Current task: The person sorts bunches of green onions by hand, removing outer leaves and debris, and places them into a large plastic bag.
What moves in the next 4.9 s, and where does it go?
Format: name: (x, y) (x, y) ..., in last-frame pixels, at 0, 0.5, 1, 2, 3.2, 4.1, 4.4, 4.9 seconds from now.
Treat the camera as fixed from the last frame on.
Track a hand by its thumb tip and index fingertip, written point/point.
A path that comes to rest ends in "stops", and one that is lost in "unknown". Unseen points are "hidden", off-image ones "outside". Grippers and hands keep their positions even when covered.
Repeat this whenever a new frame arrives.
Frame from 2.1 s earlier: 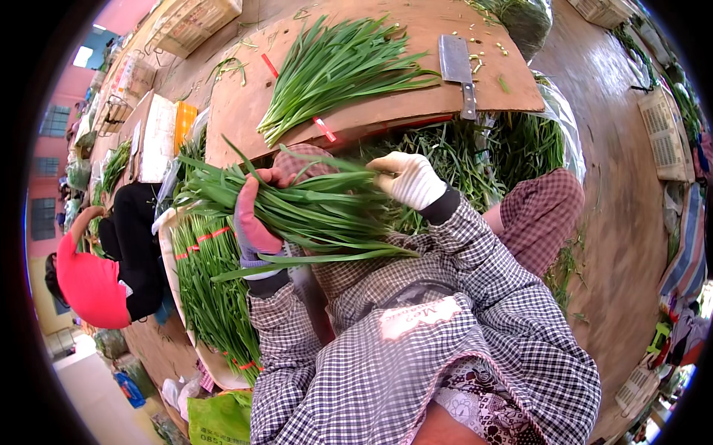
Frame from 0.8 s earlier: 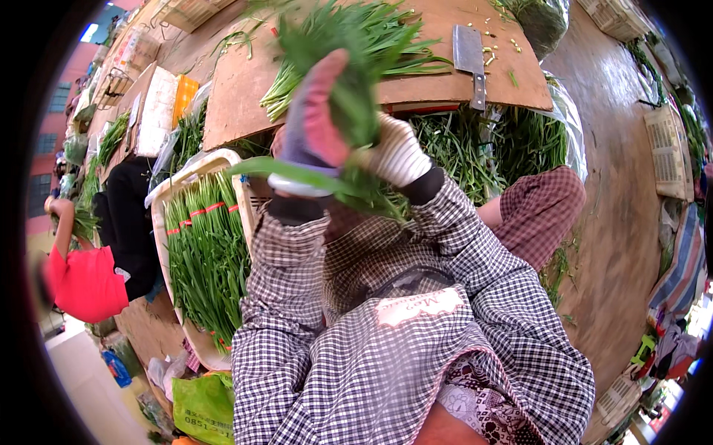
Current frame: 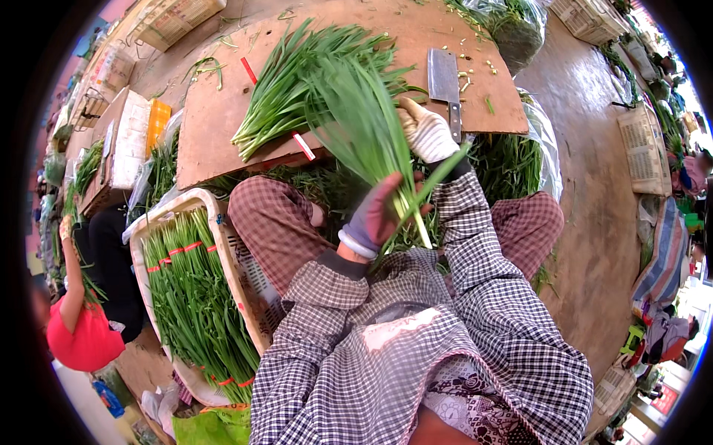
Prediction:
bunch of green onions: (365, 133) (363, 136) (362, 131) (359, 112) (365, 122) stops
left hand: (391, 175)/(412, 171) (388, 167)/(402, 167) (378, 158)/(393, 161) (401, 181)/(402, 177) (387, 180)/(402, 177) (387, 179)/(398, 175) (386, 179)/(396, 173) (381, 172)/(393, 172)
right hand: (398, 113)/(404, 101) (432, 190)/(429, 189) (453, 247)/(459, 239) (378, 184)/(400, 147) (403, 164)/(407, 153) (407, 159)/(408, 153) (412, 160)/(412, 158) (402, 179)/(407, 180)

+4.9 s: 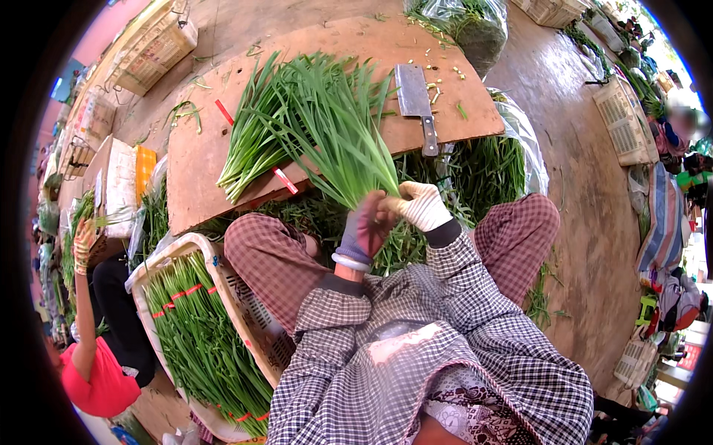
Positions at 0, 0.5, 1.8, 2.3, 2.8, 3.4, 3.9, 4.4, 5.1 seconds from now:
bunch of green onions: (351, 148) (344, 150) (362, 148) (362, 152) (358, 151) (355, 148) (359, 147) (350, 140) (349, 119)
left hand: (368, 196)/(380, 194) (366, 198)/(374, 190) (392, 193)/(392, 190) (392, 195)/(393, 189) (388, 195)/(392, 192) (384, 198)/(388, 196) (383, 199)/(389, 190) (386, 203)/(383, 185) (380, 178)/(383, 169)
right hand: (389, 200)/(394, 200) (421, 186)/(409, 207) (409, 197)/(404, 221) (403, 195)/(406, 195) (409, 188)/(411, 188) (391, 197)/(391, 197) (397, 199)/(392, 199) (380, 229)/(386, 231) (457, 191)/(454, 184)

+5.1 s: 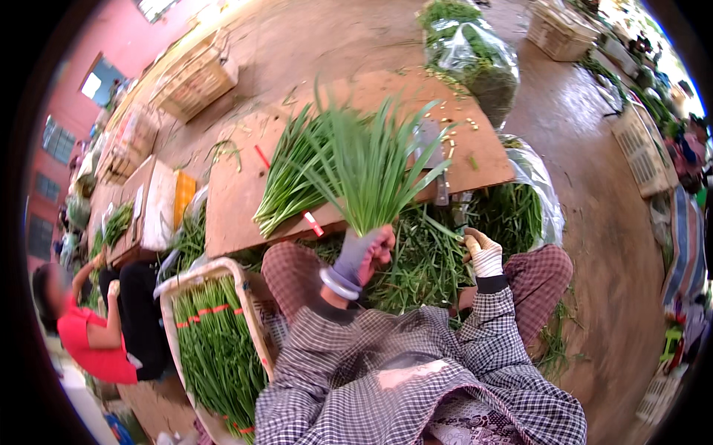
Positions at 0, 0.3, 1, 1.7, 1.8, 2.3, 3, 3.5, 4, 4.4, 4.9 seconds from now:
bunch of green onions: (368, 172) (302, 100) (309, 172) hidden hidden hidden hidden hidden hidden hidden hidden
left hand: (390, 227)/(395, 219) (291, 173)/(290, 174) (256, 221)/(249, 212) (250, 214)/(249, 209) (253, 215)/(251, 210) (254, 214)/(254, 216) (264, 193)/(254, 182) (306, 191)/(285, 172) (306, 191)/(285, 171) (302, 189)/(281, 170) (351, 164)/(345, 140)
right hand: (468, 237)/(466, 230) (444, 238)/(446, 228) (403, 252)/(403, 249) (396, 253)/(398, 254) (395, 251)/(398, 253) (388, 251)/(390, 250) (425, 238)/(429, 238) (409, 238)/(412, 236) (404, 203)/(409, 203) (519, 194)/(523, 197) (533, 294)/(534, 297)

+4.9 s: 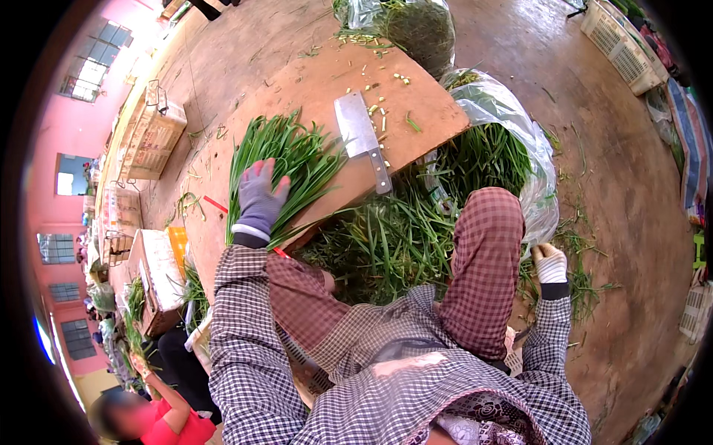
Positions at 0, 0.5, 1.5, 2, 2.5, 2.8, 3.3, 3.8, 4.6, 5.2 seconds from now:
large clear plastic bag of green onions: (490, 156) (490, 156) (490, 171) (498, 164) (514, 197) (506, 185) (493, 173) (502, 181) (508, 186) (519, 182)
left hand: (286, 181)/(272, 160) (420, 233)/(428, 199) (404, 223)/(414, 199) (444, 196)/(448, 186) (484, 200)/(480, 191) (465, 159)/(455, 143) (452, 149)/(438, 142) (444, 151)/(433, 149) (425, 160)/(431, 158) (469, 162)/(473, 164)
right hand: (533, 246)/(535, 248) (507, 255)/(509, 256) (464, 243)/(468, 241) (490, 234)/(491, 236) (534, 274)/(537, 272) (525, 208)/(528, 200) (511, 129)/(515, 115) (485, 188)/(499, 159) (512, 215)/(515, 196) (519, 214)/(528, 190)

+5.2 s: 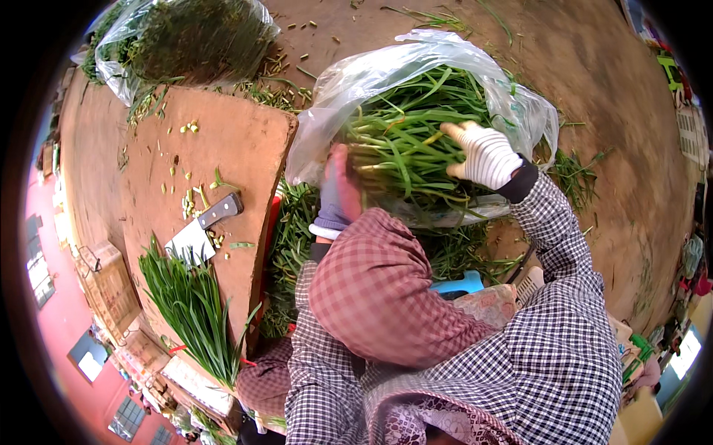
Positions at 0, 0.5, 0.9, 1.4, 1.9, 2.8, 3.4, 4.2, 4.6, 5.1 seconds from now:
bunch of green onions: (414, 150) (423, 139) (440, 152) (459, 144) (445, 159) (582, 140) hidden (240, 332) (122, 372) (84, 273)
left hand: (342, 149)/(353, 139) (356, 136)/(365, 125) (403, 159)/(404, 121) (428, 155)/(417, 117) (411, 147)/(408, 138) (395, 165)/(392, 148) outside/(540, 429) (153, 388)/(141, 373) (81, 387)/(66, 358) (49, 296)/(42, 241)
right hand: (452, 167)/(449, 126) (403, 152)/(399, 124) (428, 151)/(426, 130) (470, 131)/(469, 109) (446, 138)/(449, 120) unknown

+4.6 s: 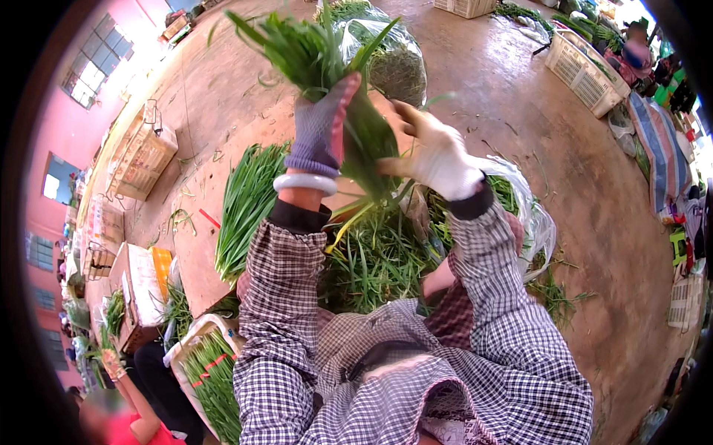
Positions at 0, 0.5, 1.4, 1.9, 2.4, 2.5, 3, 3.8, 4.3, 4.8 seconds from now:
bunch of green onions: (354, 117) (375, 91) (248, 275) (257, 339) (293, 358) (292, 353) (284, 353) (264, 331) (265, 324) (268, 324)
left hand: (344, 81)/(345, 73) (397, 74)/(394, 65) (187, 245)/(195, 255) (209, 337)/(210, 336) (256, 378)/(266, 374) (255, 371)/(270, 372) (236, 371)/(235, 365) (226, 353)/(221, 343) (226, 348)/(223, 336) (228, 345)/(225, 334)
right hand: (383, 162)/(402, 110) (363, 97)/(360, 85) (362, 264)/(369, 263) (304, 295)/(307, 273) (306, 290)/(308, 285) (311, 273)/(311, 277) (394, 217)/(391, 224) (360, 255)/(360, 252) (292, 260)/(286, 252) (287, 268)/(283, 263)

